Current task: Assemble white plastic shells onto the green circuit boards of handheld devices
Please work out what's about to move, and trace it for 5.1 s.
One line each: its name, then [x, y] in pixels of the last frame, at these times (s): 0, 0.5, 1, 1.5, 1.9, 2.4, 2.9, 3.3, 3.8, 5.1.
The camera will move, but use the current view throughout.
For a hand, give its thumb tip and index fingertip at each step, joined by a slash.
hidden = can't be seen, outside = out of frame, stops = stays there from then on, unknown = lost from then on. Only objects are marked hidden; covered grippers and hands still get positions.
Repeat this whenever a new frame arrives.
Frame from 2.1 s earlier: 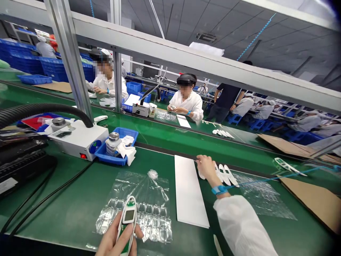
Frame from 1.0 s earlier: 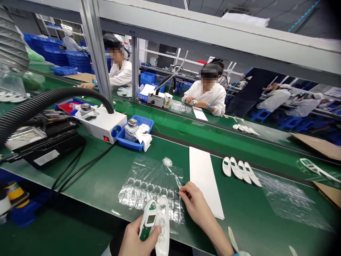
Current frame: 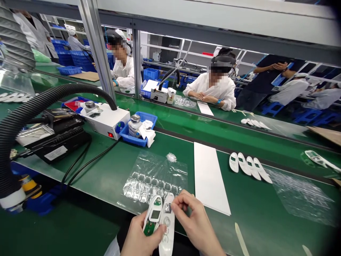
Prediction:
white device body with green circuit board: [153, 216] [151, 216] [150, 216] [110, 225] [22, 241] [11, 246] outside [4, 249] [28, 255] [120, 222]
white plastic front shell: [167, 225] [166, 224] [164, 224] [127, 225] [72, 234] [31, 233] [20, 237] [25, 234] [77, 251] [127, 220]
left hand: [166, 224]/[162, 225] [165, 223]/[159, 227] [164, 224]/[158, 227] [121, 227]/[122, 216] [5, 226]/[39, 222] outside/[30, 232] outside/[25, 228] outside/[32, 221] [21, 238]/[48, 229] [127, 220]/[132, 209]
right hand: [173, 202]/[175, 213] [172, 202]/[175, 213] [168, 205]/[175, 211] [120, 224]/[123, 220] [75, 209]/[66, 238] [30, 215]/[31, 234] [20, 220]/[22, 235] [25, 218]/[25, 230] [84, 236]/[72, 240] [117, 239]/[121, 219]

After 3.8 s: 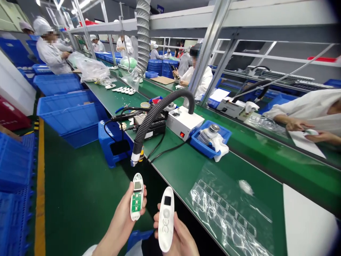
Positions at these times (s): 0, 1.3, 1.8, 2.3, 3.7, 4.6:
white device body with green circuit board: [137, 197] [203, 222] [247, 251] outside outside outside
white plastic front shell: [166, 219] [209, 225] outside outside outside outside
left hand: [136, 183]/[145, 186] [214, 227]/[209, 217] unknown
right hand: [173, 211]/[160, 207] [207, 238]/[198, 218] unknown

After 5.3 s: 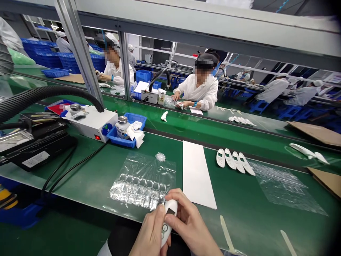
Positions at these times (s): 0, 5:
white device body with green circuit board: [166, 222] [149, 113]
white plastic front shell: [321, 157] [265, 137]
right hand: [169, 212]/[165, 200] [251, 140]/[259, 140]

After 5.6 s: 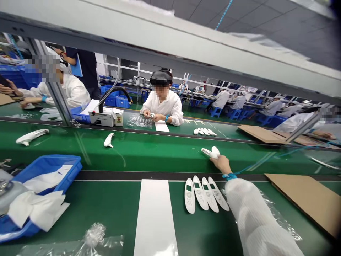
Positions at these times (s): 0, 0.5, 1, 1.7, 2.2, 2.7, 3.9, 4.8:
white device body with green circuit board: [209, 154] outside hidden hidden hidden hidden hidden hidden
white plastic front shell: [216, 152] outside hidden hidden hidden hidden hidden hidden
right hand: [211, 156]/[214, 156] outside unknown

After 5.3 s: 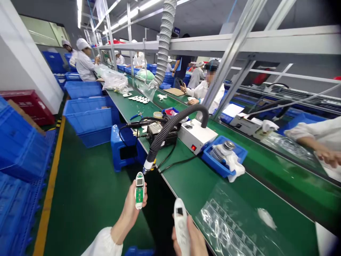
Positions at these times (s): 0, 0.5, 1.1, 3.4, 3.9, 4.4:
white device body with green circuit board: [140, 191] [138, 192] [139, 188] outside outside outside
white plastic front shell: [182, 228] [148, 194] [152, 197] outside outside outside
left hand: [138, 179]/[145, 183] [136, 179]/[143, 190] [138, 175]/[144, 187] outside unknown
right hand: [179, 206]/[168, 223] [150, 182]/[144, 194] [156, 185]/[148, 198] unknown

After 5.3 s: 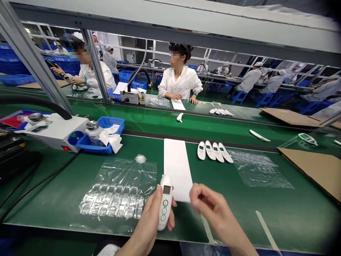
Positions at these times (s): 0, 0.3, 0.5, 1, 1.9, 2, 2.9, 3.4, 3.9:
white device body with green circuit board: [164, 203] [154, 216] [151, 218] [150, 223] [150, 226] [150, 226] [143, 227] [139, 228] [139, 224]
white plastic front shell: [165, 204] [156, 216] [153, 218] [152, 222] [152, 225] [151, 226] [145, 227] [140, 228] [140, 224]
left hand: [162, 184]/[175, 200] [153, 193]/[164, 222] [151, 195]/[162, 220] [147, 198]/[160, 222] [144, 200]/[162, 226] [145, 201]/[162, 227] [141, 204]/[154, 228] [134, 204]/[151, 229] [146, 215]/[151, 226]
right hand: [190, 195]/[194, 206] [163, 202]/[163, 215] [161, 199]/[161, 211] [160, 200]/[159, 210] [158, 201]/[159, 214] [158, 201]/[159, 214] [150, 204]/[152, 203] [147, 204]/[148, 203] [149, 198]/[148, 195]

